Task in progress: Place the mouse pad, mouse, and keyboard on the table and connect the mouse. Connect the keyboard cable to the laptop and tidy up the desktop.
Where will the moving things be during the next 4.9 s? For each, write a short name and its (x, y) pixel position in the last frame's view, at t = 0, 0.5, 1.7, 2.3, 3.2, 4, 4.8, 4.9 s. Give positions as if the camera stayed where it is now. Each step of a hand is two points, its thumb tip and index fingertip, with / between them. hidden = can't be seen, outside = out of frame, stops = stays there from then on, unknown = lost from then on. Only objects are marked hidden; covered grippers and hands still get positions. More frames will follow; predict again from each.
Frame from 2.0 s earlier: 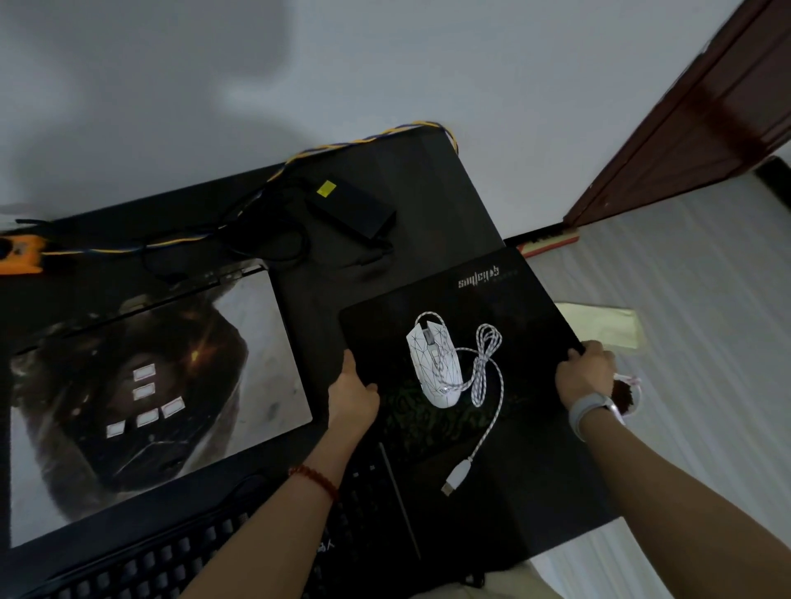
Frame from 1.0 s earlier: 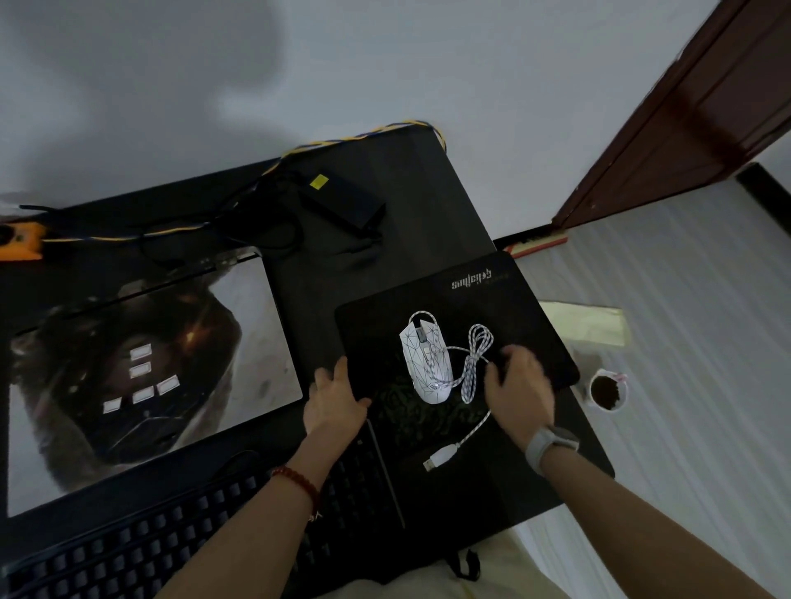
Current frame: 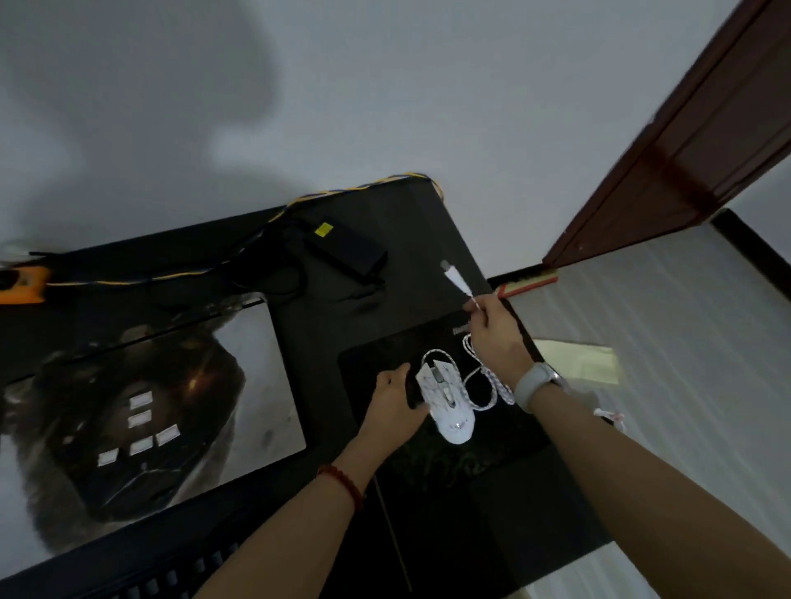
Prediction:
white braided mouse cable: (482, 358) (428, 288) (436, 295) (438, 295) (445, 296) (452, 296) (441, 271) (441, 271)
left hand: (430, 405)/(408, 364) (254, 376)/(241, 347) (257, 376)/(241, 354) (257, 376)/(241, 353) (258, 377)/(243, 354) (258, 378)/(243, 354) (142, 592)/(99, 577) outside
right hand: (476, 309)/(469, 306) (314, 326)/(317, 327) (300, 359)/(289, 352) (297, 368)/(289, 362) (302, 361)/(296, 356) (298, 373)/(293, 369) (225, 534)/(215, 506) outside/(180, 541)

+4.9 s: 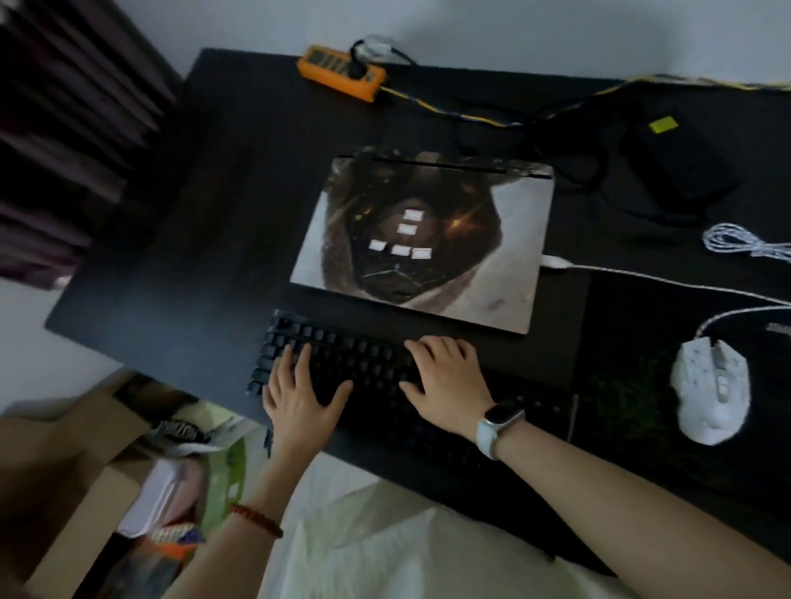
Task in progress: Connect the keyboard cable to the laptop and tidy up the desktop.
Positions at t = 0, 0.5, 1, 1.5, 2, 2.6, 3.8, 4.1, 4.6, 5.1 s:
black keyboard cable: (268, 438) (268, 438) (256, 419) (326, 290) (329, 308) (220, 194) outside outside outside outside
left hand: (345, 379)/(303, 344) (282, 429)/(251, 384) (248, 418)/(234, 408) (223, 296)/(226, 297) (191, 323)/(194, 321) outside/(3, 249) outside outside outside outside
right hand: (396, 380)/(404, 337) (306, 424)/(318, 341) (280, 408)/(267, 334) (266, 428)/(252, 359) (223, 317)/(232, 308) (58, 206)/(56, 205) outside outside outside outside

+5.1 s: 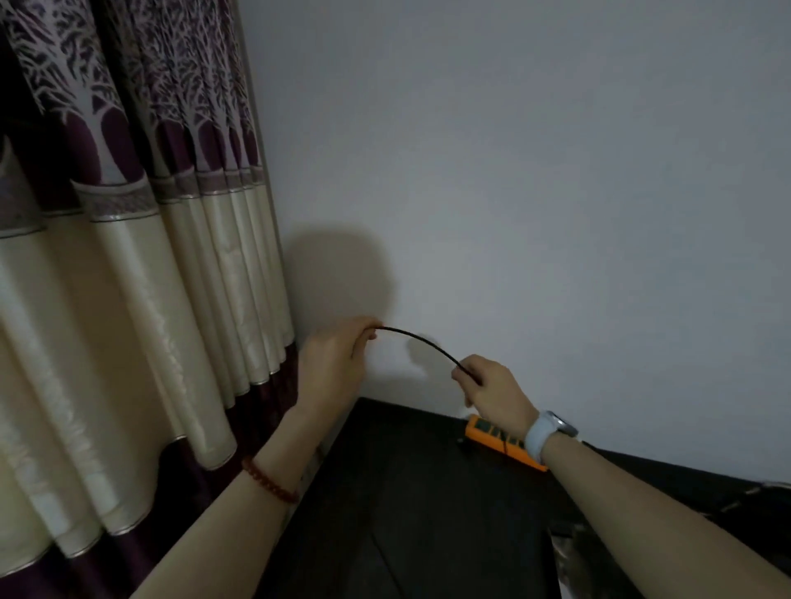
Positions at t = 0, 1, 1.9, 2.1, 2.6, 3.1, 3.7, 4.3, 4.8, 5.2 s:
black keyboard cable: (420, 338) (438, 454) (414, 557) (408, 564) (402, 596) outside stops
left hand: (364, 330)/(379, 319) (372, 448)/(375, 443) outside outside outside outside outside outside outside/(534, 593) outside
right hand: (450, 368)/(453, 380) (554, 503)/(555, 506) outside outside outside outside outside stops

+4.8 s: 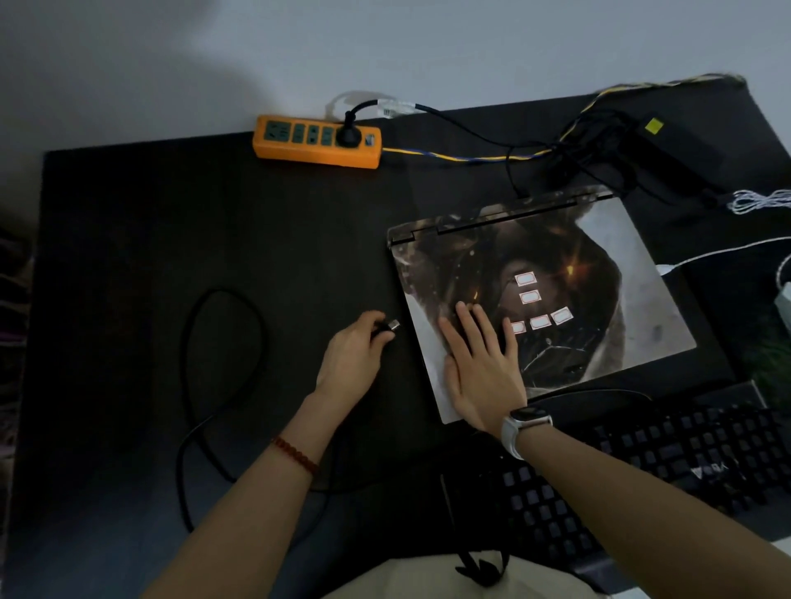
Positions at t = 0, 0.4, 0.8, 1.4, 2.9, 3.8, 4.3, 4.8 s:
left hand: (387, 328)/(382, 310) (395, 329)/(397, 328) (397, 351)/(400, 334) (396, 347)/(399, 327) (396, 343)/(396, 326) (398, 340)/(400, 325) (399, 339)/(398, 330) (402, 343)/(401, 338)

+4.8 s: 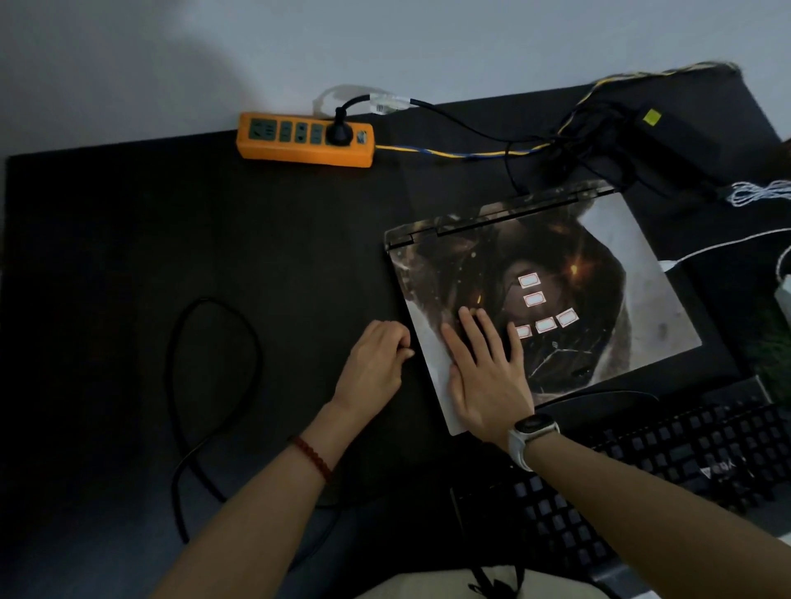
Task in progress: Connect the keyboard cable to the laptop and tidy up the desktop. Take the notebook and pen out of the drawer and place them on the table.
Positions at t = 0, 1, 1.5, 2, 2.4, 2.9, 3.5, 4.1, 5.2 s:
black keyboard cable: (213, 422) (234, 303) (249, 267) (263, 318) (263, 318) hidden hidden hidden hidden
left hand: (404, 351)/(403, 347) (211, 302)/(190, 272) (253, 381)/(212, 346) (326, 461)/(296, 424) (729, 557)/(684, 503) outside outside unknown
right hand: (452, 368)/(449, 330) (298, 411)/(284, 392) (315, 370)/(295, 335) (403, 448)/(385, 422) outside/(755, 539) outside outside unknown

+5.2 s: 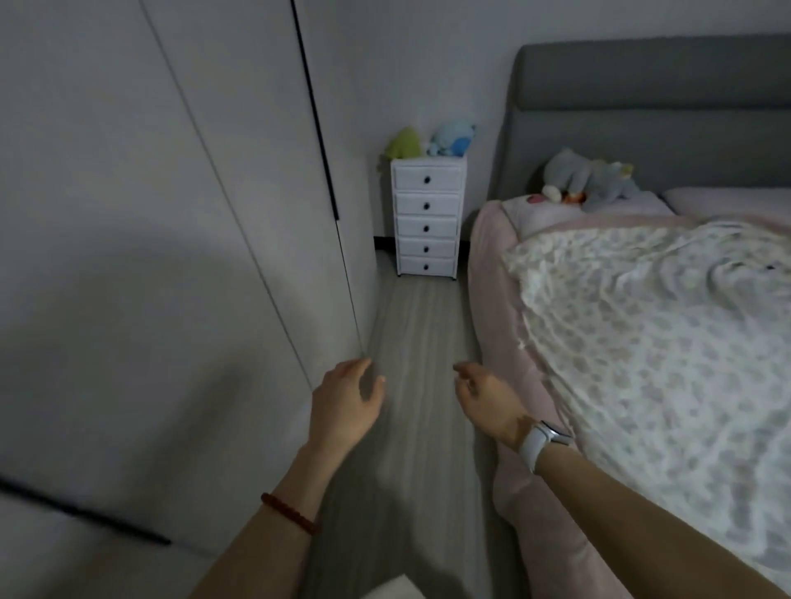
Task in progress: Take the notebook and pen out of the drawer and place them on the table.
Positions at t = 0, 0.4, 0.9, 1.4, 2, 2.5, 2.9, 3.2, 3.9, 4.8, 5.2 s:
white drawer with black knob: (428, 179) (428, 179) (428, 179) (427, 174) (426, 177) (425, 177) (425, 177) (425, 177) (422, 176) (426, 162) (432, 139)
purple illustrated notebook: hidden hidden hidden hidden (413, 166) (413, 166) (412, 176) (423, 158) (456, 139) (458, 133) (481, 133)
black pen: hidden hidden hidden hidden (429, 173) (428, 177) (427, 185) (438, 170) (475, 146) (475, 142) (500, 143)
left hand: (380, 381)/(367, 360) (392, 218)/(386, 215) (418, 162)/(415, 161) (406, 166)/(404, 162) (413, 181)/(416, 181) (409, 183)/(407, 183) (410, 191)/(404, 188) (420, 172)/(419, 172) (427, 190)/(430, 185) (423, 172)/(428, 163) (474, 146)/(476, 154)
right hand: (458, 384)/(455, 370) (437, 219)/(433, 219) (451, 163)/(449, 165) (423, 174)/(421, 179) (427, 191)/(424, 196) (430, 181)/(432, 187) (425, 189)/(423, 194) (435, 176)/(433, 177) (473, 155)/(473, 158) (473, 148)/(473, 153) (495, 154)/(494, 154)

